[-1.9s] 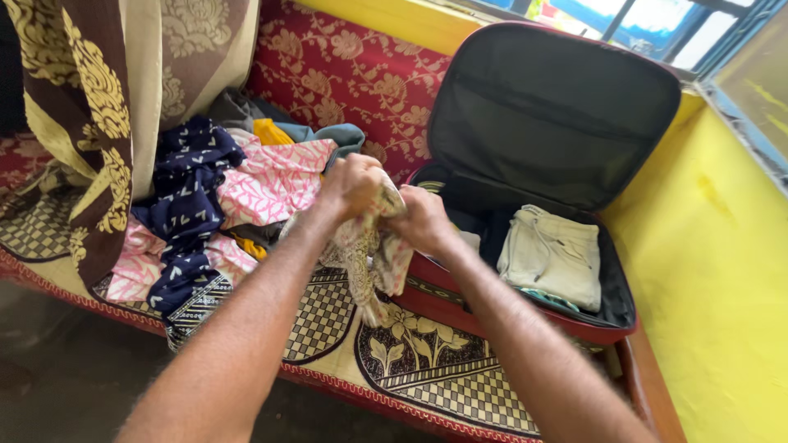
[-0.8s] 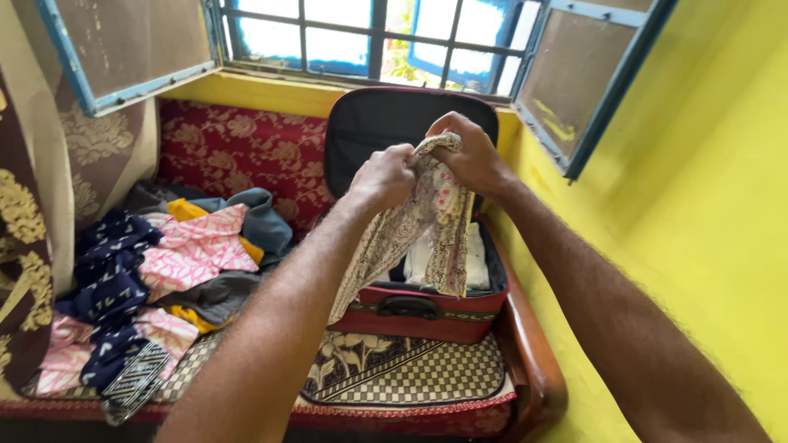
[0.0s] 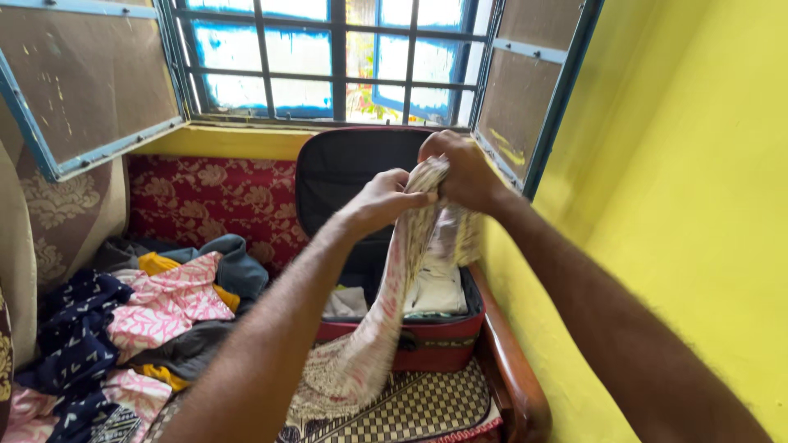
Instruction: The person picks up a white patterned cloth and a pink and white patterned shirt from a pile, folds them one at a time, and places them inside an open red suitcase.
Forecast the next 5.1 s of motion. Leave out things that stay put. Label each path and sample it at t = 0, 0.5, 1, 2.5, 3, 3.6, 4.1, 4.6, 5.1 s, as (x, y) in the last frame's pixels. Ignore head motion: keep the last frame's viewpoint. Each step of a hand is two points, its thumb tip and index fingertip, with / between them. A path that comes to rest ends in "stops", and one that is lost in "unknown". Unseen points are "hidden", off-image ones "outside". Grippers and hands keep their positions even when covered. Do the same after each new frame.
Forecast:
white patterned cloth: (400, 258) (362, 237) (388, 266) (371, 301) (373, 296) (371, 291) (380, 242) (379, 244) (395, 243)
left hand: (427, 200)/(419, 190) (405, 186)/(392, 170) (399, 190)/(399, 174) (377, 226)/(387, 214) (375, 225)/(385, 214) (382, 206)/(382, 195) (365, 210)/(369, 210) (378, 189)/(383, 184) (370, 212)/(371, 212)
right hand: (431, 185)/(426, 159) (441, 185)/(445, 174) (417, 215)/(417, 183) (652, 240)/(664, 164) (669, 226)/(671, 149) (367, 252)/(391, 193) (456, 169)/(437, 162) (443, 219)/(420, 153) (458, 144)/(452, 153)

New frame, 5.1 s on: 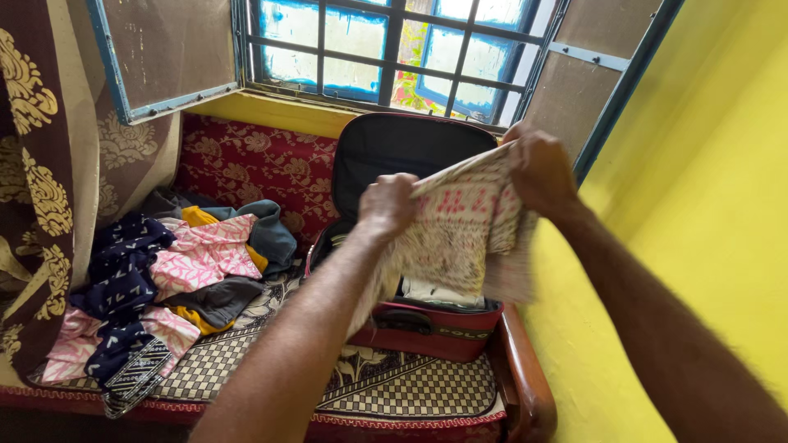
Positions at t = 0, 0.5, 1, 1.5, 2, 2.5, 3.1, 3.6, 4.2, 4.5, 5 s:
white patterned cloth: (437, 228) (417, 210) (411, 233) (392, 238) (383, 260) (349, 275) (333, 341) (317, 343) (316, 324) (319, 317) (315, 367)
left hand: (417, 195)/(417, 195) (336, 173)/(352, 168) (312, 178)/(312, 179) (240, 186)/(231, 195) (240, 195)/(246, 199) (187, 227)/(186, 228) (171, 284)/(182, 290) (216, 290)/(214, 287) (197, 268)/(204, 268) (187, 261)/(196, 259) (224, 288)/(226, 284)
right hand: (517, 140)/(508, 149) (583, 155)/(559, 156) (578, 171)/(556, 169) (574, 203)/(564, 207) (559, 231)/(547, 238) (536, 264)/(520, 264) (523, 311)/(534, 321) (462, 321)/(458, 316) (506, 292)/(499, 298) (510, 321)/(505, 328) (474, 320)/(473, 314)

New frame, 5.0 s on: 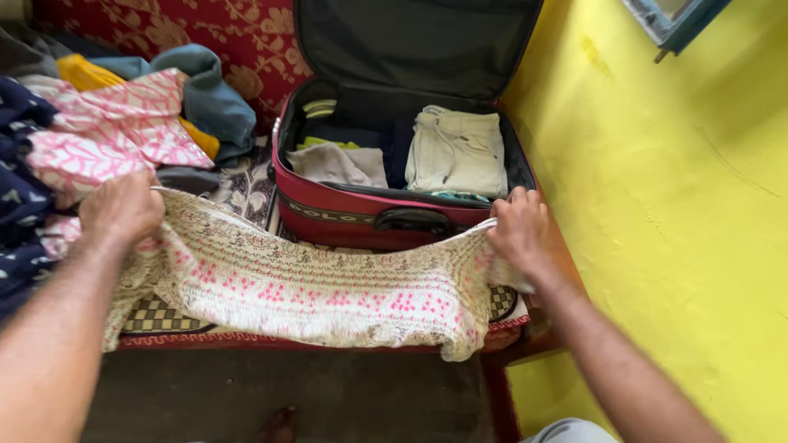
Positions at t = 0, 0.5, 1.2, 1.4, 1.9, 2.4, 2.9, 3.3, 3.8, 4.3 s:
white patterned cloth: (302, 289) (302, 275) (275, 278) (272, 279) (266, 277) (262, 279) (259, 271) (262, 273) (270, 273) (273, 281)
left hand: (148, 192)/(152, 185) (212, 220)/(216, 210) (119, 279)/(101, 251) (114, 269)/(111, 247) (135, 267)/(83, 211) (174, 228)/(178, 206) (420, 299)/(420, 272) (424, 293)/(420, 261) (424, 292)/(419, 260) (482, 278)/(459, 242)
right hand: (501, 222)/(499, 213) (417, 284)/(420, 263) (337, 295)/(337, 269) (336, 298)/(336, 269) (337, 296)/(336, 268) (339, 299)/(340, 270) (462, 277)/(485, 265) (472, 266)/(486, 255) (466, 273)/(498, 259) (474, 304)/(475, 292)

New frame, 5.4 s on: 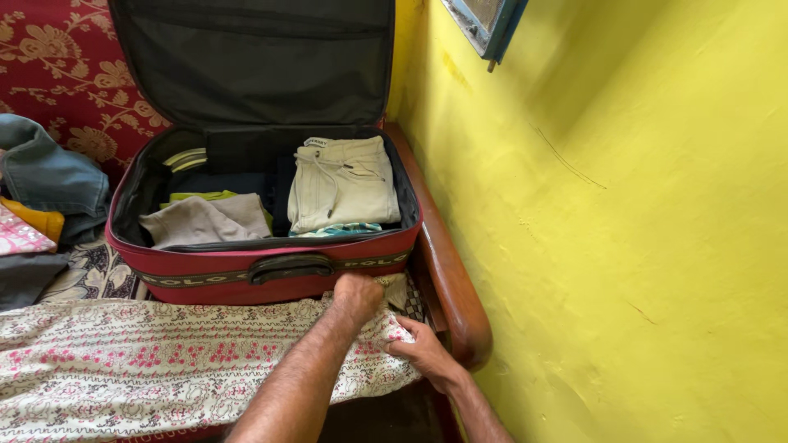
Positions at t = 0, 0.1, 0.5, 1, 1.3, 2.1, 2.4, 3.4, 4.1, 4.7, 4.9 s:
white patterned cloth: (154, 363) (153, 365) (155, 364) (125, 365) (158, 370) (132, 366) (124, 371) (115, 359) (133, 352) (124, 363) (134, 354)
left hand: (374, 304)/(372, 300) (379, 291)/(376, 285) (375, 265)/(376, 258) (321, 316)/(331, 289) (135, 369)/(131, 331) outside outside outside outside outside outside
right hand: (386, 350)/(386, 326) (385, 346)/(383, 333) (400, 314)/(402, 318) (334, 342)/(335, 319) (296, 347)/(307, 311) (173, 386)/(181, 343) (170, 387)/(181, 341) (147, 400)/(182, 333) stops

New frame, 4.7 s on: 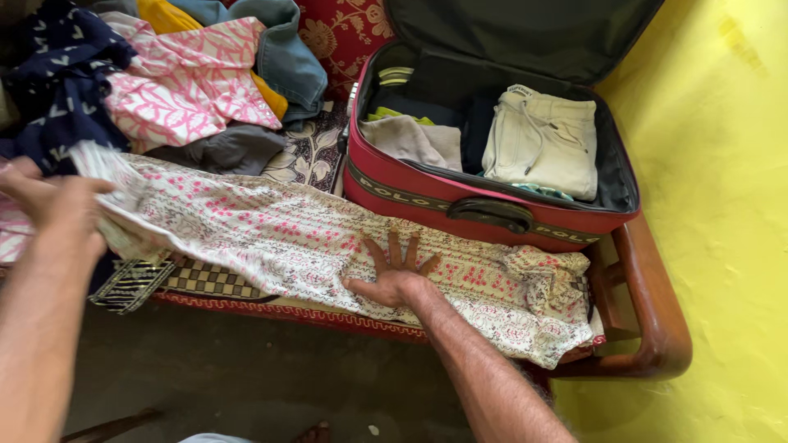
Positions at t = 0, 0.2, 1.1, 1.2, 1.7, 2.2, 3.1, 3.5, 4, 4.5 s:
white patterned cloth: (320, 246) (324, 241) (319, 245) (323, 248) (317, 243) (343, 253) (361, 257) stops
left hand: (117, 169)/(105, 176) (151, 209)/(137, 214) (84, 188)/(103, 172) (128, 192)/(147, 187) (112, 164)/(109, 173) (298, 203)/(283, 184) (268, 242)/(267, 247) (240, 243)/(217, 245) (246, 245)/(216, 252) (253, 254)/(223, 260)

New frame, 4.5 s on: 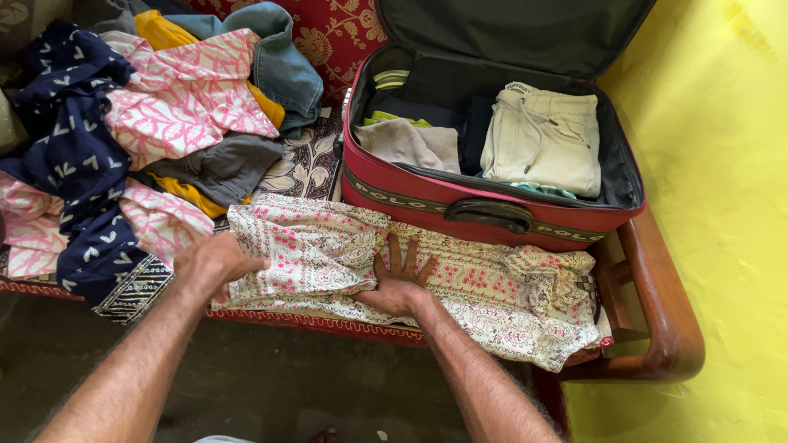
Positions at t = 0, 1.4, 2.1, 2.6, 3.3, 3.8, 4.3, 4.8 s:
white patterned cloth: (372, 267) (408, 276) (396, 282) (407, 282) stops
left hand: (261, 263)/(232, 270) (343, 263)/(353, 239) (382, 296)/(368, 241) (360, 269)/(355, 235) (325, 256)/(319, 222) (278, 257)/(258, 221) (268, 264)/(255, 228) (268, 236)/(231, 224)
right hand: (345, 298)/(378, 251) (352, 296)/(353, 306) (394, 230)/(403, 217) (355, 261)/(352, 234) (357, 266)/(372, 231) (330, 357)/(325, 314) (342, 296)/(359, 298) (341, 275)/(365, 235)

